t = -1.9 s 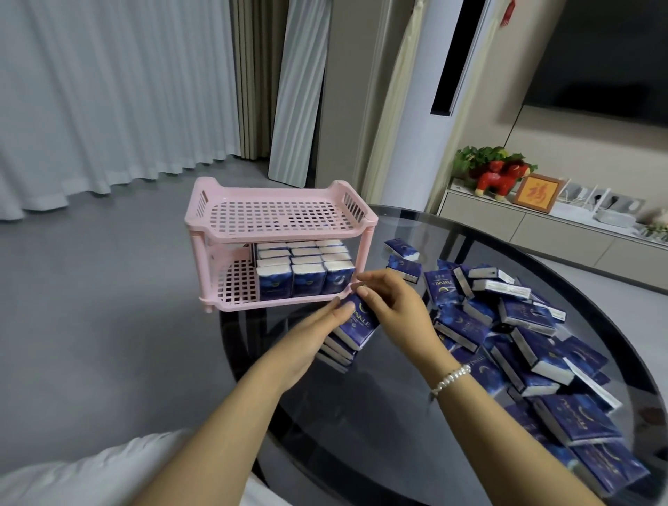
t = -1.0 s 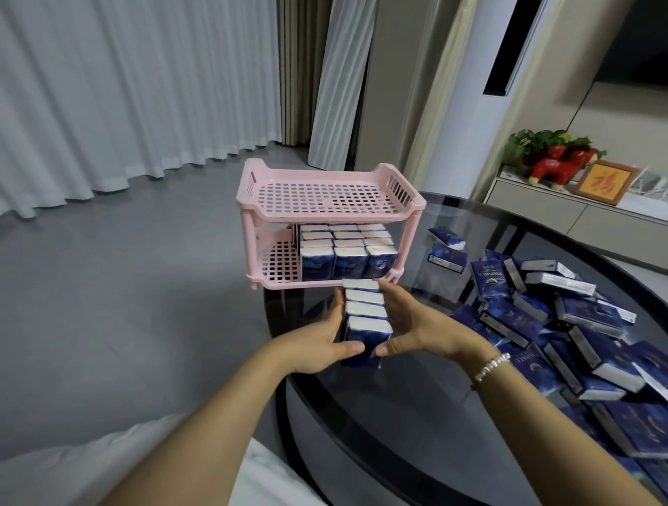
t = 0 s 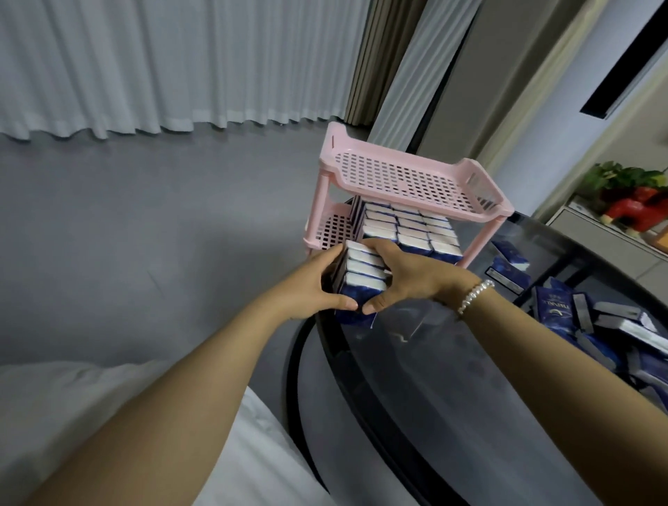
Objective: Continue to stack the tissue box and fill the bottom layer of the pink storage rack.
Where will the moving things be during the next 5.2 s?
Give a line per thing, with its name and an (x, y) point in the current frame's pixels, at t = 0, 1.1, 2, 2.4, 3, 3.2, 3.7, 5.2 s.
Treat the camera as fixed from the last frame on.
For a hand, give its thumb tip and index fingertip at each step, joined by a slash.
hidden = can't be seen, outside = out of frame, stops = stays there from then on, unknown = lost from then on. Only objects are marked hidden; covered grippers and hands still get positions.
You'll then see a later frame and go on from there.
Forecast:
stack of blue tissue packs: (361, 283) (348, 233) (339, 214) stops
left hand: (367, 310)/(355, 242) (309, 261)/(311, 224) (326, 234)/(311, 222) (325, 236)/(310, 220) (328, 237)/(311, 224) (329, 235)/(310, 222) (380, 254)/(368, 243) (525, 372)/(515, 332)
right hand: (361, 314)/(358, 243) (340, 254)/(349, 198) (335, 221)/(343, 197) (335, 215)/(343, 199) (332, 225)/(344, 194) (334, 221)/(350, 186) (383, 249)/(387, 227) (560, 357)/(610, 346)

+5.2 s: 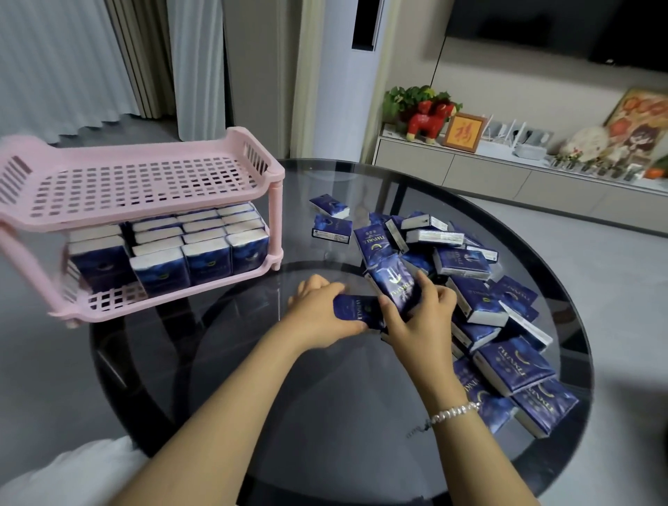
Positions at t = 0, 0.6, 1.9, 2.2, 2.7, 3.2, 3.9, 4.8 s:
stack of blue tissue packs: (374, 303) (364, 287) (309, 310) (257, 300) (227, 329) (236, 337) (217, 331) (98, 280)
left hand: (365, 321)/(348, 285) (352, 272)/(349, 278) (283, 265)/(309, 288) (242, 292)/(259, 282) (229, 358)/(195, 277) (243, 374)/(178, 293) (222, 361)/(177, 290) (105, 308)/(53, 283)
right hand: (382, 294)/(413, 263) (372, 290)/(389, 268) (335, 324)/(319, 277) (278, 311)/(282, 238) (241, 337)/(228, 281) (241, 350)/(235, 275) (211, 363)/(183, 296) (75, 302)/(60, 230)

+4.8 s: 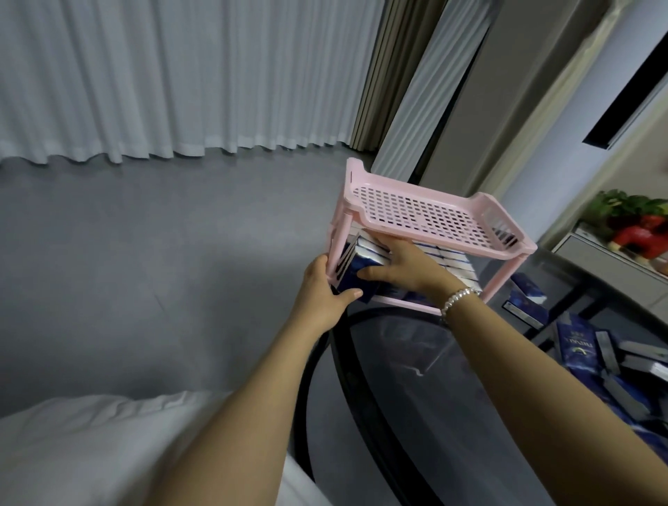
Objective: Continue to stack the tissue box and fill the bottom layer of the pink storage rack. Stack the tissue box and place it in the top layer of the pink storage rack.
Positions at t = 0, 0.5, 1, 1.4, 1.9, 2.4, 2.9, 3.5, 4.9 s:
stack of blue tissue packs: hidden hidden hidden hidden hidden hidden (632, 481) (594, 467) (571, 415)
left hand: (358, 288)/(333, 255) (351, 273)/(330, 257) (361, 272)/(332, 260) (348, 274)/(331, 256) (373, 283)/(346, 255) (510, 379)/(504, 373) (643, 470)/(634, 424) (608, 486)/(570, 439) (584, 413)/(553, 400)
right hand: (353, 276)/(358, 225) (356, 266)/(356, 221) (355, 274)/(356, 229) (362, 257)/(357, 233) (402, 286)/(399, 265) (552, 422)/(552, 389) outside outside (629, 452)/(646, 426)

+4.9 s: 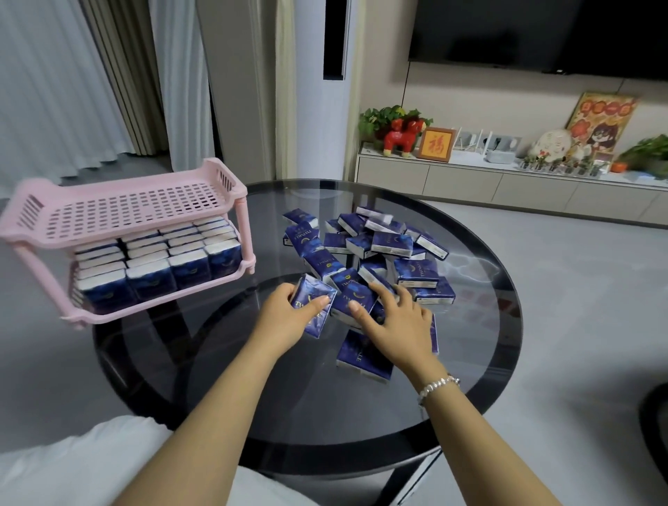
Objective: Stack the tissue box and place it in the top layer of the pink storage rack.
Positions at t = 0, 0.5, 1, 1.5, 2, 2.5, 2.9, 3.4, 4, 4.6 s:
stack of blue tissue packs: (313, 304) (305, 298) (325, 304) (311, 308) (306, 312) (323, 318) (285, 299) (264, 292) (290, 291) (250, 312)
left hand: (324, 296)/(310, 298) (301, 281)/(300, 285) (336, 298)/(324, 290) (321, 298)/(308, 293) (310, 294)/(303, 294) (306, 282)/(315, 279) (282, 284)/(265, 272) (261, 275)/(252, 261) (273, 264)/(274, 257) (257, 326)/(217, 273)
right hand: (348, 304)/(369, 278) (341, 304)/(357, 290) (348, 279)/(341, 267) (356, 364)/(362, 336) (361, 333)/(361, 317) (331, 294)/(329, 276) (331, 275)/(325, 274) (306, 312)/(320, 287) (296, 260)/(294, 257) (260, 328)/(254, 277)

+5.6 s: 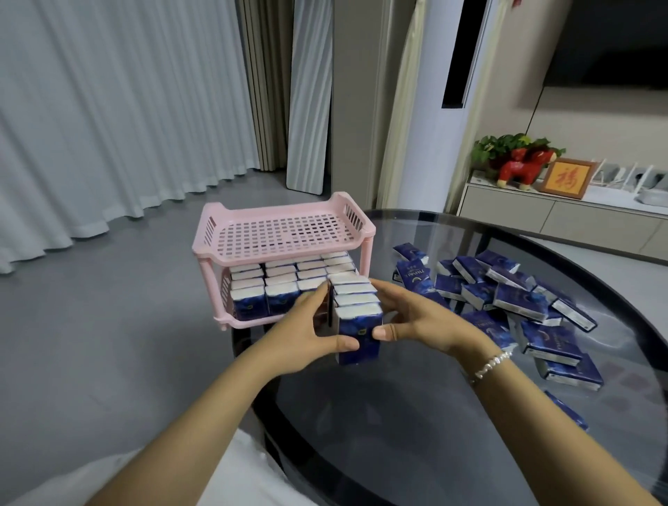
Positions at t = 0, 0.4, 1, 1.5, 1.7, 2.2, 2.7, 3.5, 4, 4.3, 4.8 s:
stack of blue tissue packs: (356, 318) (333, 220) (331, 214) (331, 213) (331, 211) (327, 205) stops
stack of blue tissue packs: hidden hidden hidden hidden hidden hidden (498, 382) (471, 374) (466, 367) (459, 360) (419, 337)
left hand: (361, 343)/(339, 272) (339, 228)/(333, 175) (331, 220)/(324, 182) (337, 215)/(304, 182) (338, 211)/(306, 176) (389, 232)/(389, 221) (477, 352)/(469, 345) (471, 374)/(447, 336) (458, 357)/(441, 354) (452, 352)/(436, 346) (410, 328)/(409, 325)
right hand: (370, 334)/(361, 280) (345, 224)/(332, 184) (342, 216)/(330, 187) (341, 213)/(339, 184) (340, 207)/(342, 184) (413, 229)/(407, 228) (518, 365)/(525, 354) (541, 398)/(546, 390) (477, 355)/(477, 351) (462, 347)/(467, 340) (481, 332)/(499, 326)

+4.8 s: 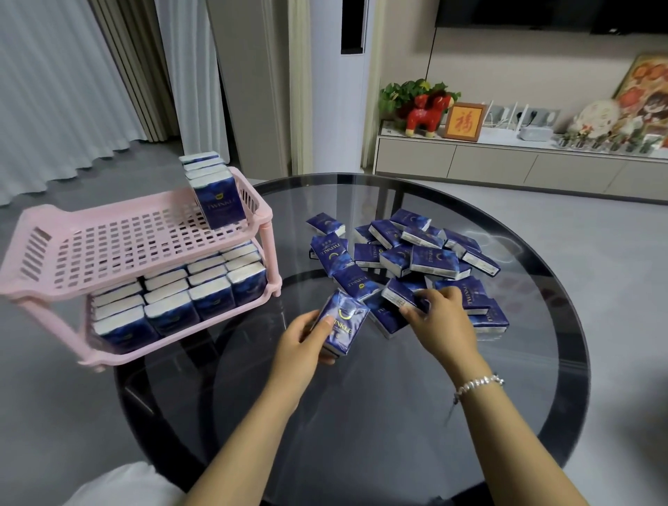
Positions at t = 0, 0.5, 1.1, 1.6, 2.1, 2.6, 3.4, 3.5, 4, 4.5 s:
stack of blue tissue packs: (340, 323) (328, 329) (322, 323) (316, 351) (314, 341) (241, 223) (228, 203) stops
left hand: (330, 317)/(330, 311) (316, 317)/(318, 307) (304, 315)/(316, 310) (305, 379)/(296, 312) (310, 360)/(297, 303) (239, 238)/(219, 187) (223, 212)/(202, 166) (225, 217)/(198, 163) (227, 203)/(197, 160) (215, 196)/(187, 159)
right hand: (401, 302)/(418, 291) (371, 314)/(379, 272) (338, 329)/(345, 278) (329, 382)/(316, 300) (320, 354)/(311, 297) (247, 225)/(238, 170) (232, 208)/(221, 164) (234, 212)/(223, 164) (232, 209)/(213, 165) (233, 184)/(222, 161)

